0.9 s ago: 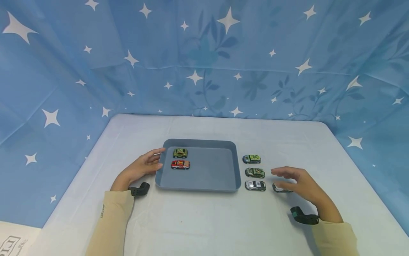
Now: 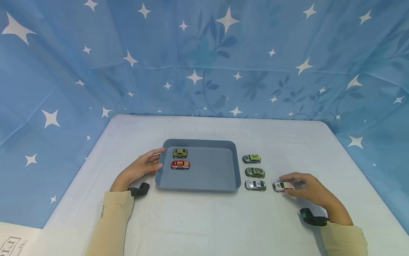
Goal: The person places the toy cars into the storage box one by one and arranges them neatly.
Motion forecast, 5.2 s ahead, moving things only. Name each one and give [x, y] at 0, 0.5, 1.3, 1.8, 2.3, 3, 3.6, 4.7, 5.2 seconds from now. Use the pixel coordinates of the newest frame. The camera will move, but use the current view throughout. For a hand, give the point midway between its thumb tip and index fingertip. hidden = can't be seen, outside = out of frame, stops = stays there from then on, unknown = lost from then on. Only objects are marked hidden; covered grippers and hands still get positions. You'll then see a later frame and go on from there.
white toy car with pink pattern: [283, 187] [283, 187] [277, 184] [271, 181] [264, 177] [247, 174] [237, 172] [217, 174] [208, 175]
right hand: [285, 188] [286, 189] [279, 187] [272, 183] [265, 179] [250, 176] [240, 174] [220, 176] [210, 177]

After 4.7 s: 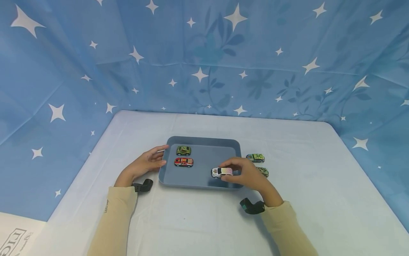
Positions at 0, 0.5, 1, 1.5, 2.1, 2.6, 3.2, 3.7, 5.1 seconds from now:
white toy car with pink pattern: [222, 172] [213, 173] [206, 173] [199, 173] [191, 173] [188, 173] [183, 175] stops
right hand: [224, 175] [214, 175] [208, 175] [200, 175] [192, 175] [188, 175] [184, 176] [182, 176] [199, 177]

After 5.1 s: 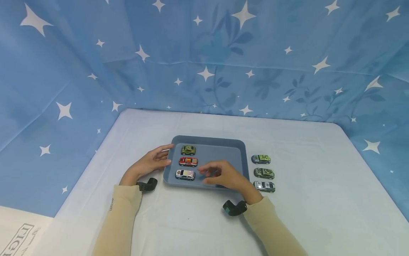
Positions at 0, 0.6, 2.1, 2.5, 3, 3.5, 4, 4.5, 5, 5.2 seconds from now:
right hand: [204, 177] [213, 176] [249, 166] [258, 162] [266, 157] [268, 157] [266, 159] [266, 159] [269, 157] [268, 155]

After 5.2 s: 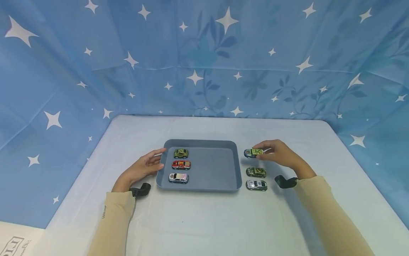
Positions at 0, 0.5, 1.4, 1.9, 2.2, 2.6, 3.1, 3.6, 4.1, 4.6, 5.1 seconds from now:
lime green and blue toy car: [254, 153] [248, 151] [233, 148] [222, 148] [218, 147] [213, 147] [209, 148] [205, 151] stops
right hand: [258, 154] [252, 152] [237, 149] [227, 149] [222, 148] [217, 147] [212, 148] stops

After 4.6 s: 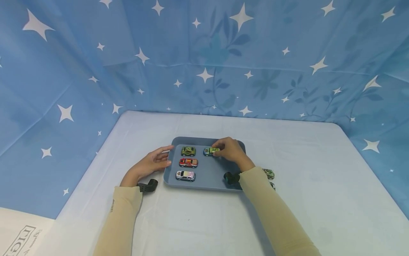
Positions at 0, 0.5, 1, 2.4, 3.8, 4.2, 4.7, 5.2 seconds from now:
right hand: [216, 152] [218, 150] [220, 151] [240, 157] [264, 165] [267, 165] [267, 169] [267, 174]

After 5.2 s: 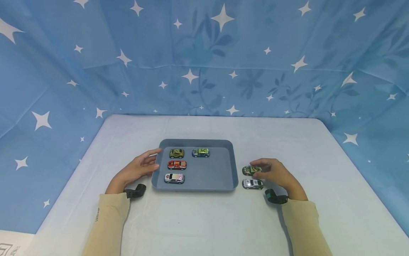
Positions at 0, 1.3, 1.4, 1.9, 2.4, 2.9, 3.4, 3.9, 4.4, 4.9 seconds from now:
dark green camouflage toy car: [252, 171] [250, 166] [250, 165] [243, 166] [238, 166] [228, 163] [218, 164] [212, 165] [206, 166] [203, 163]
right hand: [255, 171] [253, 167] [253, 166] [246, 167] [241, 167] [232, 164] [222, 165] [215, 165] [209, 166] [205, 164]

